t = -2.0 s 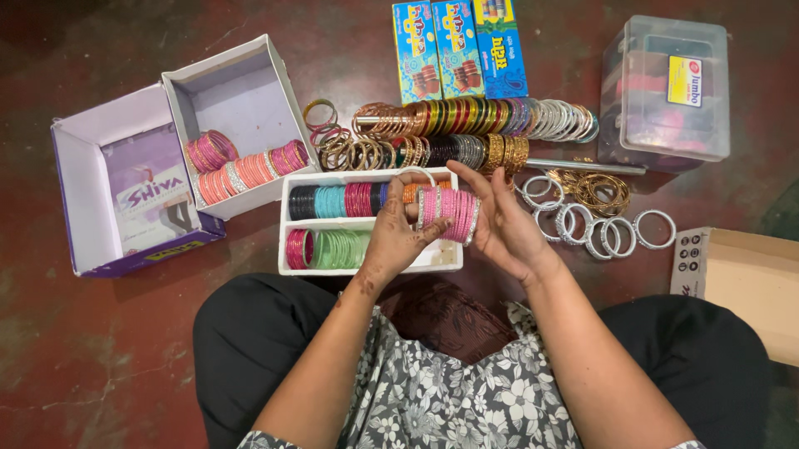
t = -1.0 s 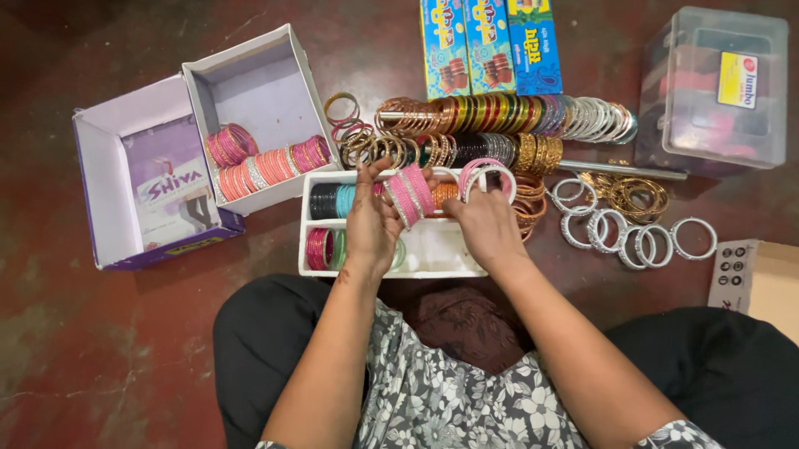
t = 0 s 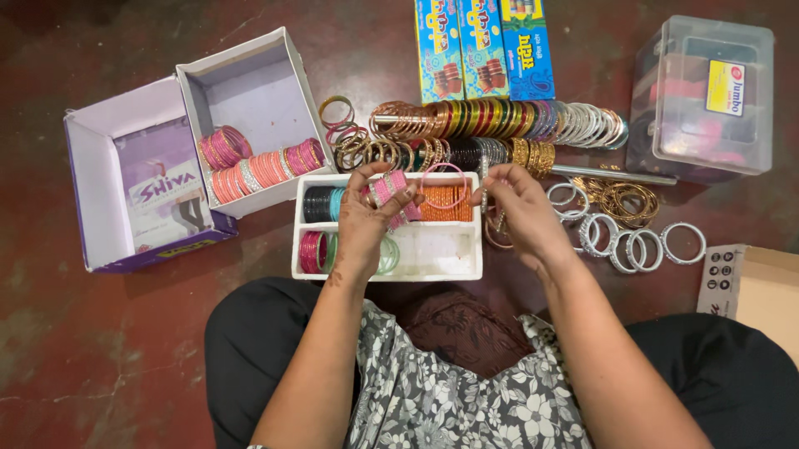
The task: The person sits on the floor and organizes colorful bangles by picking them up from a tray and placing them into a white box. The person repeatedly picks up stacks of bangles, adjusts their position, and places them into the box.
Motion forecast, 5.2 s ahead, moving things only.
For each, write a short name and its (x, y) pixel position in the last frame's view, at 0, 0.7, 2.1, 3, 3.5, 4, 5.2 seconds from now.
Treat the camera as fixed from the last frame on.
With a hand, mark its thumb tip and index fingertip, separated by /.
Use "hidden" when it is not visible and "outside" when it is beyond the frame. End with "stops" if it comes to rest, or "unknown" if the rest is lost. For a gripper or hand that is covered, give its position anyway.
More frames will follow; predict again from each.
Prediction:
stack of pink and silver bangles: (396, 197) (431, 183) (434, 189) (457, 202) (459, 204) (450, 206) (449, 212)
left hand: (409, 191)/(393, 166) (444, 201)/(456, 181) (456, 213)/(449, 175) (415, 158)/(445, 154) (446, 182)/(435, 145) (441, 217)/(425, 169) (408, 188)/(425, 173)
right hand: (488, 180)/(484, 177) (534, 154)/(493, 154) (552, 152)/(500, 162) (547, 151)/(477, 149) (528, 168)/(473, 158) (467, 221)/(462, 160) (527, 173)/(464, 161)

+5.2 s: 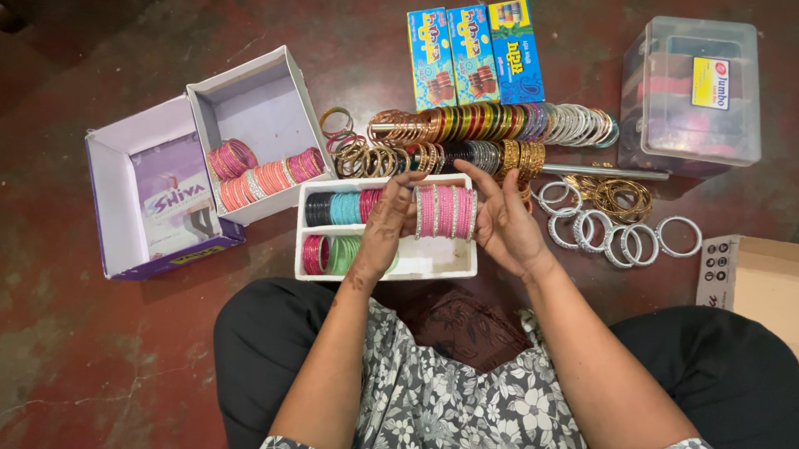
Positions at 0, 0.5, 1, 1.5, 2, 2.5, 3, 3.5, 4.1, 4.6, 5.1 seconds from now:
stack of pink and silver bangles: (444, 212) (442, 218) (443, 217) (441, 218) (443, 215) (446, 219) (450, 212) (448, 209) (420, 203) (436, 203) (433, 203)
left hand: (404, 190)/(421, 177) (391, 188)/(423, 175) (395, 189)/(423, 177) (398, 190)/(434, 181) (414, 203)/(426, 175) (428, 217)/(429, 173) (435, 202)/(429, 160) (433, 202)/(416, 161) (401, 190)/(398, 170) (428, 203)/(425, 178) (405, 179)/(413, 172)
right hand: (516, 172)/(458, 164) (492, 177)/(445, 172) (504, 173)/(447, 173) (498, 174)/(442, 173) (501, 175)/(446, 173) (493, 178)/(442, 174) (500, 175)/(446, 171) (498, 176)/(450, 169) (428, 188)/(414, 160) (442, 181)/(423, 164) (458, 165)/(463, 183)

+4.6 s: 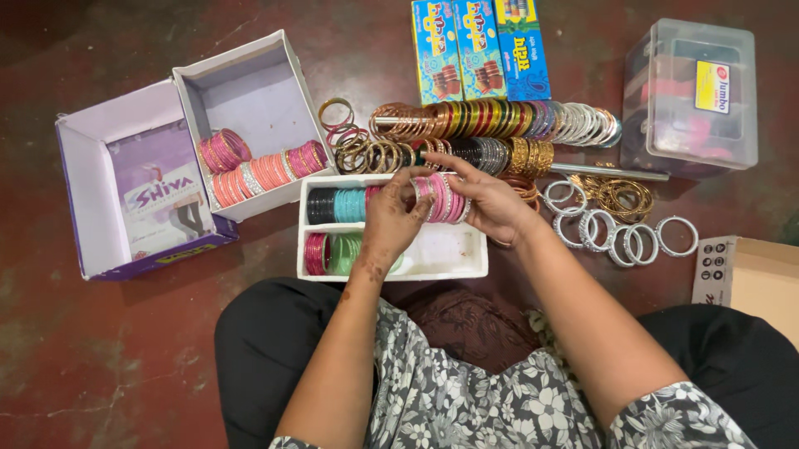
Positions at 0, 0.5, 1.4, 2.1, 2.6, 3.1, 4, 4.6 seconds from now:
small bunch of pink and silver bangles: hidden hidden hidden (462, 205) (474, 231) (474, 255) (499, 186) (492, 209)
left hand: (434, 198)/(430, 173) (410, 173)/(417, 166) (384, 164)/(389, 148) (455, 201)/(443, 159) (460, 242)/(474, 232) (464, 256)/(476, 245) (535, 166)/(547, 142) (547, 166)/(584, 162)
right hand: (449, 176)/(428, 158) (463, 159)/(465, 177) (449, 185)/(456, 154) (446, 239)/(446, 170) (459, 275)/(463, 193) (460, 292)/(458, 215) (547, 171)/(477, 169) (546, 206)/(461, 203)

